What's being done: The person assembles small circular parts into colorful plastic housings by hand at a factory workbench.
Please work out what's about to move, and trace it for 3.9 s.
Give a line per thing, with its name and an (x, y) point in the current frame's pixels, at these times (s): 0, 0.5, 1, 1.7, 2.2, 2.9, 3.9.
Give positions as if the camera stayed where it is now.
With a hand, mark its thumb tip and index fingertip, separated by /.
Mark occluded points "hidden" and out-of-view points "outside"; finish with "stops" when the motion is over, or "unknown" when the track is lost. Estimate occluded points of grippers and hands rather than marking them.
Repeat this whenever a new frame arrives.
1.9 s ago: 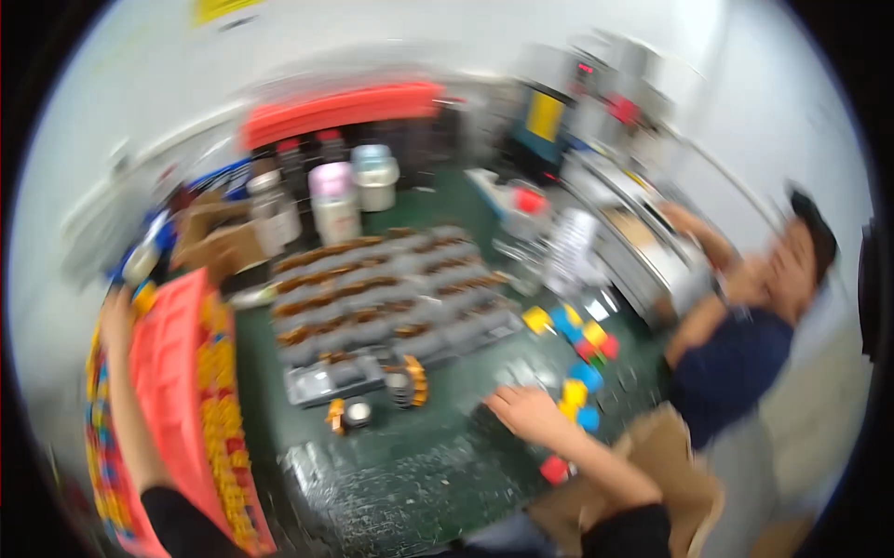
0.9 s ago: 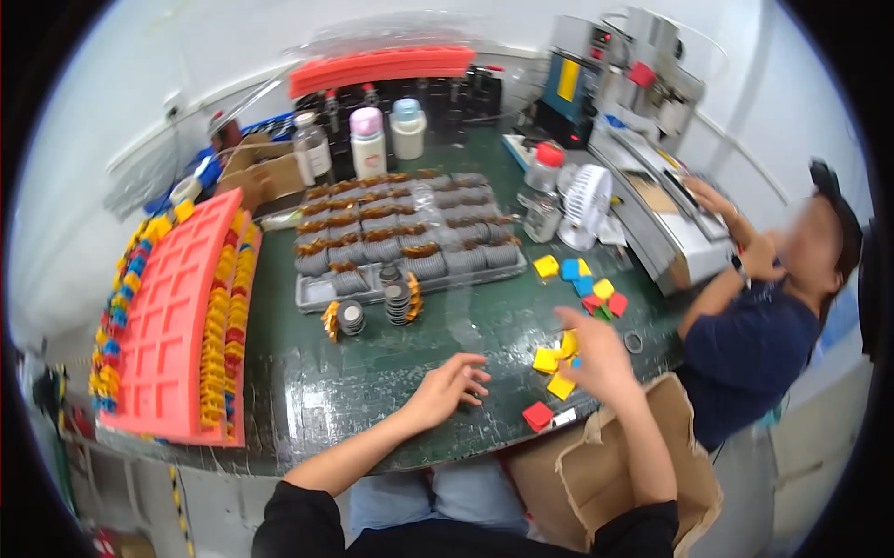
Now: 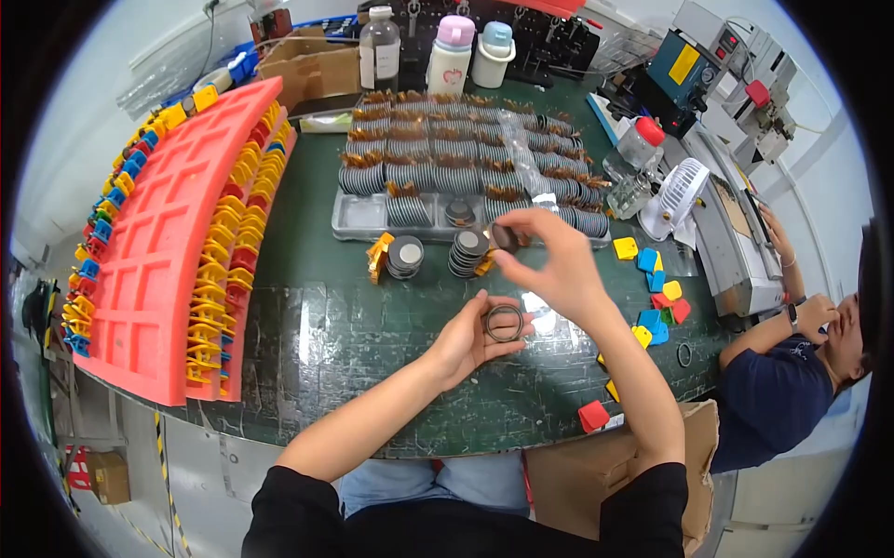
metal ring housing: (504, 322) (512, 321) (516, 318) (520, 323) (524, 320) stops
round black display with flex tab: (503, 237) (528, 314) stops
left hand: (487, 287)/(521, 305) (490, 291)/(524, 295) (487, 284)/(535, 289) (491, 288)/(542, 296) (514, 305)/(541, 294) (521, 309)/(543, 290) (518, 314)/(538, 286)
right hand: (510, 254)/(514, 220) (552, 334)/(547, 316) (543, 353)/(535, 341) (538, 356)/(532, 346) (540, 355)/(529, 341) (541, 352)/(526, 336) (533, 335)/(541, 324)

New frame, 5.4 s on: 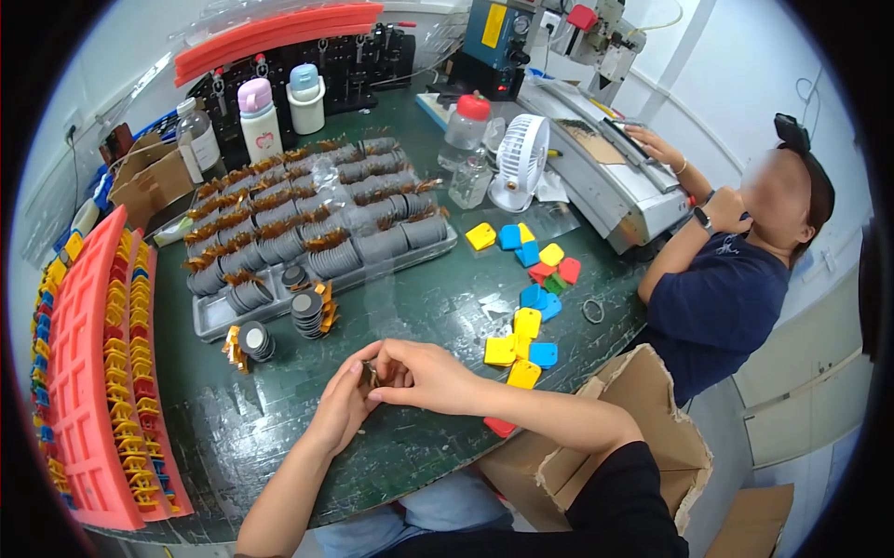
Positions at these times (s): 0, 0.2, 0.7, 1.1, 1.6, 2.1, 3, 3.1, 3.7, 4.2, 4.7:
metal ring housing: (370, 375) (363, 376) (346, 378) (345, 381) (355, 384) (352, 382) (358, 380) (357, 380) (347, 376) (359, 383) (367, 386)
round black display with flex tab: (370, 375) (363, 376) (346, 378) (345, 381) (355, 384) (352, 382) (358, 380) (357, 380) (347, 376) (359, 383) (367, 386)
left hand: (361, 359)/(382, 342) (369, 365)/(388, 343) (324, 343)/(366, 332) (319, 348)/(362, 332) (342, 356)/(381, 334) (342, 352)/(382, 336) (349, 346)/(385, 335) (348, 347)/(385, 334) (326, 344)/(362, 322) (318, 341)/(385, 328) (325, 344)/(393, 337)
right hand: (378, 394)/(389, 373) (387, 417)/(377, 380) (416, 356)/(418, 309) (419, 350)/(415, 322) (421, 343)/(423, 321) (420, 339)/(426, 329) (423, 338)/(429, 329) (422, 339)/(429, 330) (415, 337)/(417, 330) (392, 379)/(396, 370) (394, 385)/(395, 376)

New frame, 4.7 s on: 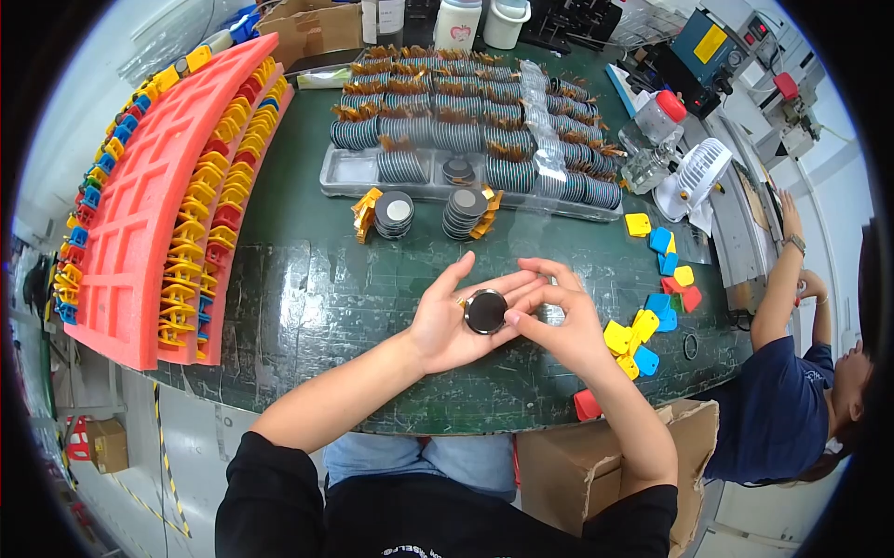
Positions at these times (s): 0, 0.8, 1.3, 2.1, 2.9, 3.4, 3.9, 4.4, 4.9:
metal ring housing: (485, 311) (486, 315) (485, 311) (495, 324) (521, 292) (510, 295) (490, 297) (484, 288) (493, 287)
round black display with flex tab: (485, 311) (486, 315) (485, 311) (495, 324) (521, 292) (510, 295) (490, 297) (484, 288) (493, 287)
yellow plastic clip: (637, 223) (637, 223) (637, 223) (637, 223) (637, 223) (637, 223) (637, 223) (621, 231) (545, 263)
left hand: (466, 250)/(531, 275) (470, 254)/(534, 283) (468, 249)/(535, 278) (473, 252)/(538, 289) (509, 292)/(517, 290) (501, 293)/(503, 288) (492, 287)/(495, 284) (487, 278)/(495, 273) (495, 277)/(497, 265)
right hand: (515, 322)/(520, 314) (511, 323)/(520, 316) (511, 323)/(527, 290) (507, 333)/(511, 306) (531, 302)/(542, 279) (524, 302)/(539, 298) (619, 239)/(627, 224) (628, 241)/(634, 230) (559, 271)/(554, 250)

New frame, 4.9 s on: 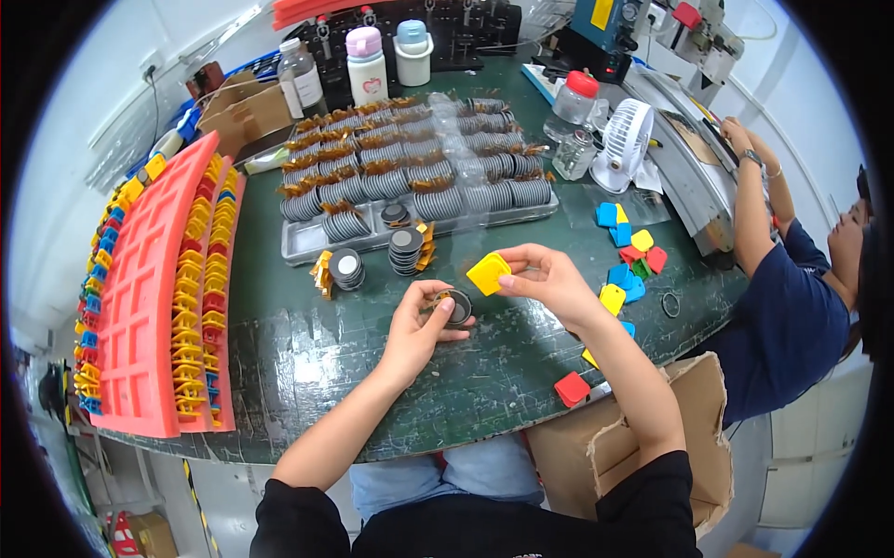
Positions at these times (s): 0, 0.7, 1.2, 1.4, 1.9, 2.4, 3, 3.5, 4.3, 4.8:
metal ring housing: (451, 308) (456, 309) (443, 308) (437, 300) (418, 294) (427, 275) (451, 286) (457, 285) hidden hidden
round black display with flex tab: (451, 308) (456, 309) (443, 308) (437, 300) (418, 294) (427, 275) (451, 286) (457, 285) hidden hidden
yellow plastic clip: (489, 273) (480, 290) (453, 275) (440, 266) (391, 290) (392, 276) (420, 281) (425, 280) (143, 166) (160, 175)
blue plastic clip: (620, 276) (620, 276) (585, 268) (569, 264) (518, 254) (488, 288) (478, 291) (481, 294) (227, 185) (151, 154)
left hand: (449, 299)/(450, 288) (452, 300)/(448, 292) (431, 294)/(430, 287) (426, 293)/(422, 284) (432, 301)/(415, 269) (429, 286)/(416, 271) (452, 299)/(435, 277) (455, 300)/(438, 276) (123, 177)/(127, 166) (142, 190)/(144, 175)
right hand: (503, 277)/(497, 259) (492, 287)/(485, 276) (588, 251)/(610, 237) (615, 268)/(627, 259) (532, 262)/(533, 243) (502, 293)/(502, 277) (492, 294)/(495, 282) (493, 295)/(489, 280) (511, 289)/(500, 268) (519, 287)/(505, 283)

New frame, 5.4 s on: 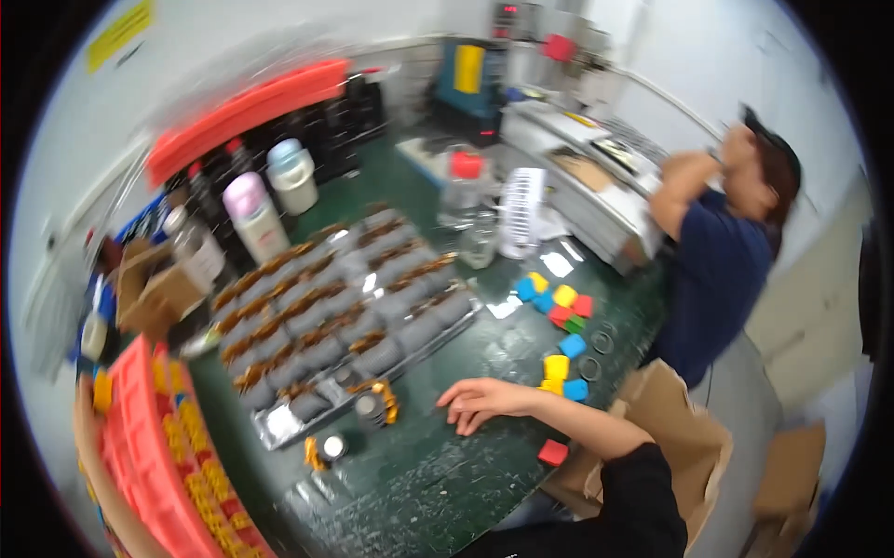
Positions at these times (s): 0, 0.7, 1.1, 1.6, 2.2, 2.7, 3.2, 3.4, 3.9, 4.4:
metal ring housing: (602, 340) (602, 340) (599, 343) (595, 346) (440, 451) (428, 450) (433, 454) (442, 457) stops
round black display with flex tab: (369, 405) (369, 405) (369, 405) (369, 405) (369, 405) (430, 409) (455, 447) (456, 456) (454, 453) (447, 454)
left hand: (97, 404)/(83, 372) (273, 488)/(303, 455) (461, 491)/(478, 452) (456, 455)/(454, 427) (406, 432)/(440, 419) (396, 433)/(427, 420) (411, 442)/(437, 422) (421, 448)/(446, 424) (427, 450)/(453, 426) (433, 451)/(451, 425)
right hand: (458, 406)/(442, 405) (450, 421)/(438, 418) (570, 342)/(582, 321) (590, 358)/(589, 322) (395, 407)/(370, 382) (434, 406)/(429, 395) (485, 453)/(477, 451) (481, 466)/(478, 464) (478, 465)/(480, 465) (474, 465)/(467, 464)

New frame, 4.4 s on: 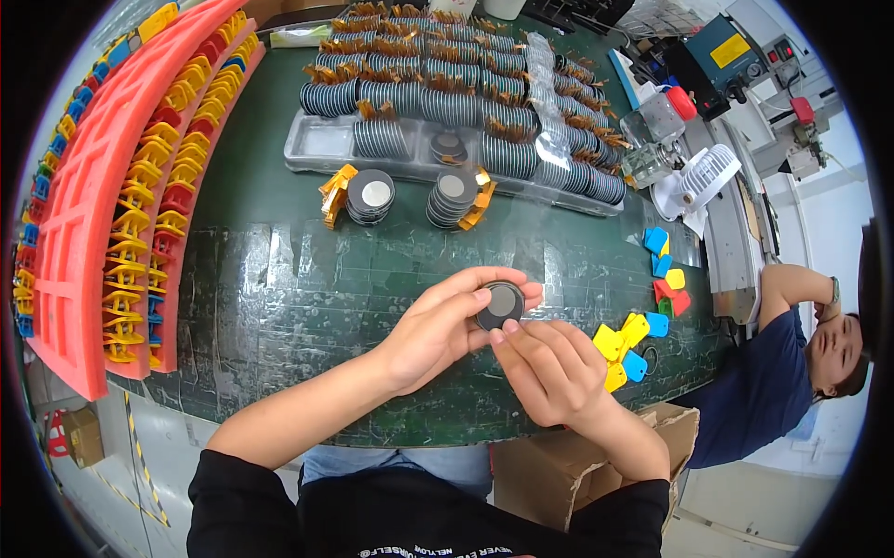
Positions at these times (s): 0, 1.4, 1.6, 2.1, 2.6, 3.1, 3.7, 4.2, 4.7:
metal ring housing: (499, 304) (490, 299) (497, 303) (496, 305) (501, 309) (500, 312) (478, 302) (480, 307) (471, 321)
round black display with flex tab: (500, 304) (490, 298) (497, 302) (496, 303) (500, 307) (498, 310) (473, 300) (475, 306) (467, 319)
right hand: (510, 347)/(507, 339) (499, 330)/(523, 310) (502, 325)/(504, 319) (501, 323)/(509, 328) (503, 320)/(515, 330) (501, 324)/(518, 333) (478, 322)/(494, 321) (480, 322)/(503, 332) (464, 342)/(495, 338)

